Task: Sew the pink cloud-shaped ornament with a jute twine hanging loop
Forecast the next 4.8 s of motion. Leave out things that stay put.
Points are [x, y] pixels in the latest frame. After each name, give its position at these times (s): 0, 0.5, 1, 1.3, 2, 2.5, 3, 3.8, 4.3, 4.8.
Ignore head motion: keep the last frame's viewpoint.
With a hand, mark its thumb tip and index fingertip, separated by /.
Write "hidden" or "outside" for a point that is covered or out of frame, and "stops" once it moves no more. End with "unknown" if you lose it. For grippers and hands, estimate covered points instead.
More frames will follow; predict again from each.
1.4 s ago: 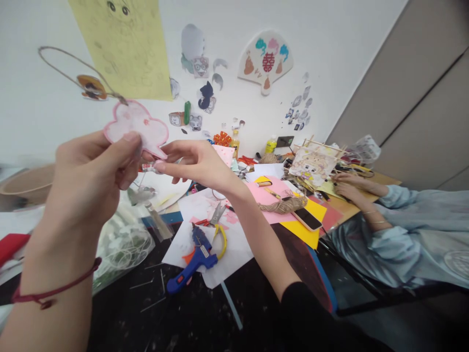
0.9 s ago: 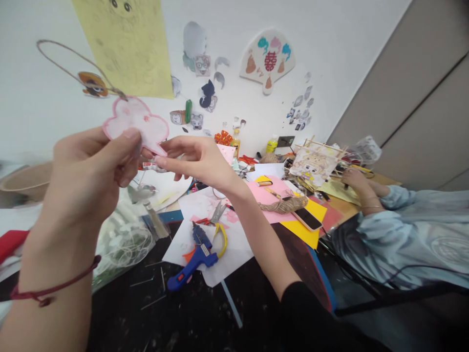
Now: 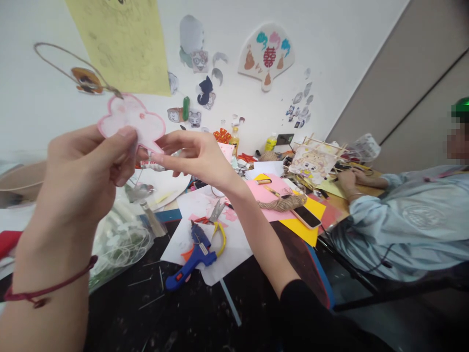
pink cloud ornament with twine loop: [132, 122] [133, 123] [133, 124] [131, 122] [167, 144] [160, 137] [146, 137] [153, 146] [149, 145] [148, 147]
left hand: [138, 140]/[129, 158] [142, 139]/[134, 154] [142, 140]/[130, 158] [145, 140]/[132, 160] [176, 161]/[173, 179] [174, 155]/[162, 181] [166, 152]/[158, 173] [170, 155]/[155, 173] [165, 154]/[156, 171] [164, 155]/[153, 173]
right hand: [143, 158]/[152, 152] [143, 158]/[154, 153] [149, 153]/[154, 150] [155, 155]/[157, 146] [192, 174]/[193, 167] [186, 180]/[195, 173] [177, 180]/[168, 138] [171, 178]/[165, 148] [171, 178]/[169, 162] [169, 180]/[186, 170]

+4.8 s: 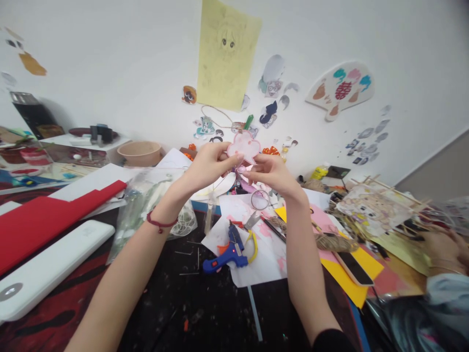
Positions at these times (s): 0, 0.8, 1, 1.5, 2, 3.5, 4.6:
pink cloud ornament with twine loop: [244, 149] [230, 142] [221, 151] [208, 167] [204, 183] stops
short strand of jute twine: hidden hidden hidden hidden hidden [300, 219] [283, 207]
left hand: [249, 157]/[233, 168] [230, 151]/[221, 160] [219, 159]/[214, 166] [207, 174]/[202, 176] [204, 170]/[200, 169] [299, 220]/[290, 218] [261, 188]/[257, 196]
right hand: [242, 177]/[253, 173] [274, 151]/[275, 143] unknown

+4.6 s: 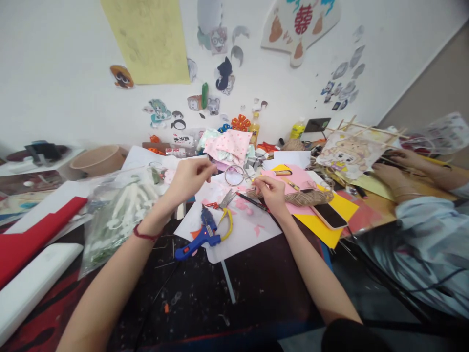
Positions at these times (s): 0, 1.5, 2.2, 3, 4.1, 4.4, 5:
blue hot glue gun: [204, 234] [204, 234] [206, 234] [126, 217] [132, 227] stops
left hand: [215, 168]/[216, 176] [168, 183]/[172, 183] [197, 254]/[194, 247] [125, 233]/[115, 236] [222, 216]/[220, 216] [217, 205]/[209, 197] [230, 214]/[221, 200]
right hand: [257, 180]/[254, 186] [260, 181]/[257, 176] [257, 185]/[254, 182] [255, 186]/[253, 184] [252, 189]/[250, 185] [254, 187]/[252, 185] [254, 183]/[255, 185]

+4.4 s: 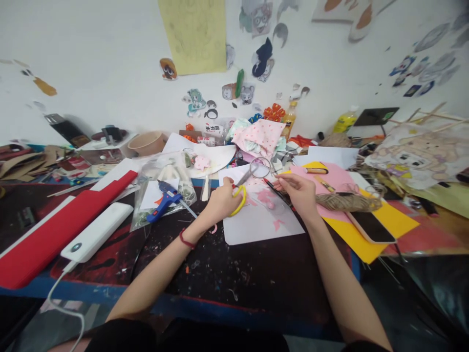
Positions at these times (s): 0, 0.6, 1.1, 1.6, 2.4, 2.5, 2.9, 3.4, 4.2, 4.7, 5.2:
pink cloud ornament with twine loop: [202, 162] [202, 162] [202, 162] [202, 162] [202, 162] [202, 162] [202, 162] [202, 162] [202, 162] [202, 161] [211, 126]
red and yellow handled scissors: [237, 190] [247, 196] [248, 199] [247, 201] [246, 202] [246, 202] [244, 201] [240, 204] [238, 212] stops
short strand of jute twine: [274, 175] [277, 173] [274, 178] [273, 180] [272, 181] [272, 181] [270, 179] [251, 176] [213, 170] [128, 130] [167, 127]
left hand: [239, 193]/[232, 184] [250, 203]/[243, 187] [251, 206]/[244, 190] [250, 207]/[244, 190] [250, 207]/[244, 193] [250, 208]/[244, 193] [249, 206]/[242, 192] [242, 204]/[234, 187] [213, 172]/[216, 167] [129, 130]/[132, 133] [164, 127]/[172, 126]
right hand: [279, 179]/[278, 177] [280, 175]/[281, 178] [275, 183]/[279, 186] [275, 184]/[280, 187] [276, 184]/[281, 187] [276, 184]/[281, 187] [276, 183]/[282, 187] [269, 189]/[264, 184] [207, 173]/[212, 173] [195, 155]/[199, 152] [205, 122]/[212, 124]

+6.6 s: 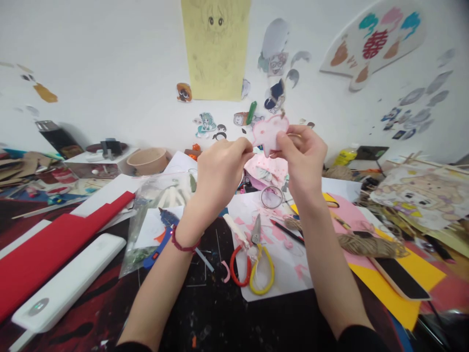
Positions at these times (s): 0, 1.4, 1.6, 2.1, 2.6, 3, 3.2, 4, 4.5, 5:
pink cloud ornament with twine loop: [270, 132] [265, 132] [265, 132] [265, 130] [271, 133] [268, 137] [267, 136] [272, 137] [264, 146] [240, 176]
short strand of jute twine: [254, 149] [252, 142] [250, 142] [248, 140] [261, 150] [261, 153] [262, 154] [262, 157] [248, 151] [249, 147]
left hand: [250, 152]/[251, 155] [251, 145]/[250, 140] [247, 145]/[250, 139] [247, 143]/[246, 139] [262, 153]/[259, 151] [260, 156]/[260, 153] [260, 156]/[260, 154] [264, 158]/[261, 159] [254, 149]/[248, 150] [255, 147]/[247, 146]
right hand: [278, 131]/[283, 133] [271, 135]/[274, 140] [272, 135]/[274, 140] [273, 132]/[270, 135] [279, 131]/[283, 132] [278, 136]/[283, 136] [278, 135]/[282, 136] [283, 133]/[286, 134] [272, 144]/[275, 138] [240, 172]/[240, 174]

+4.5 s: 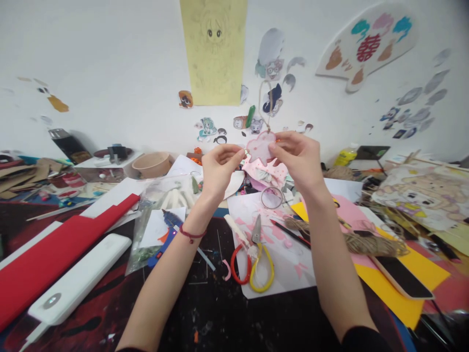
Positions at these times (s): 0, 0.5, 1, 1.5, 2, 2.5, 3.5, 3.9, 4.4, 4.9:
pink cloud ornament with twine loop: [261, 148] [237, 177] [232, 187] [246, 162] [257, 150] [261, 143] [263, 143] [266, 143] [287, 134] [324, 120]
short strand of jute twine: [245, 153] [244, 149] [240, 155] [225, 140] [246, 153] [250, 153] [248, 148] [246, 150] hidden hidden
left hand: [249, 150]/[245, 152] [249, 149]/[242, 148] [243, 156]/[239, 156] [225, 140]/[221, 140] [243, 153]/[239, 152] [246, 152]/[248, 154] [242, 149]/[244, 155] [239, 149]/[240, 159] [234, 190]/[236, 193] [248, 196]/[248, 200]
right hand: [266, 146]/[270, 140] [237, 173]/[238, 175] [234, 184]/[236, 182] [252, 158]/[255, 154] [260, 151]/[265, 151] [263, 145]/[265, 145] [263, 145]/[266, 142] [266, 145]/[271, 142] [288, 140]/[294, 134] [325, 128]/[331, 122]

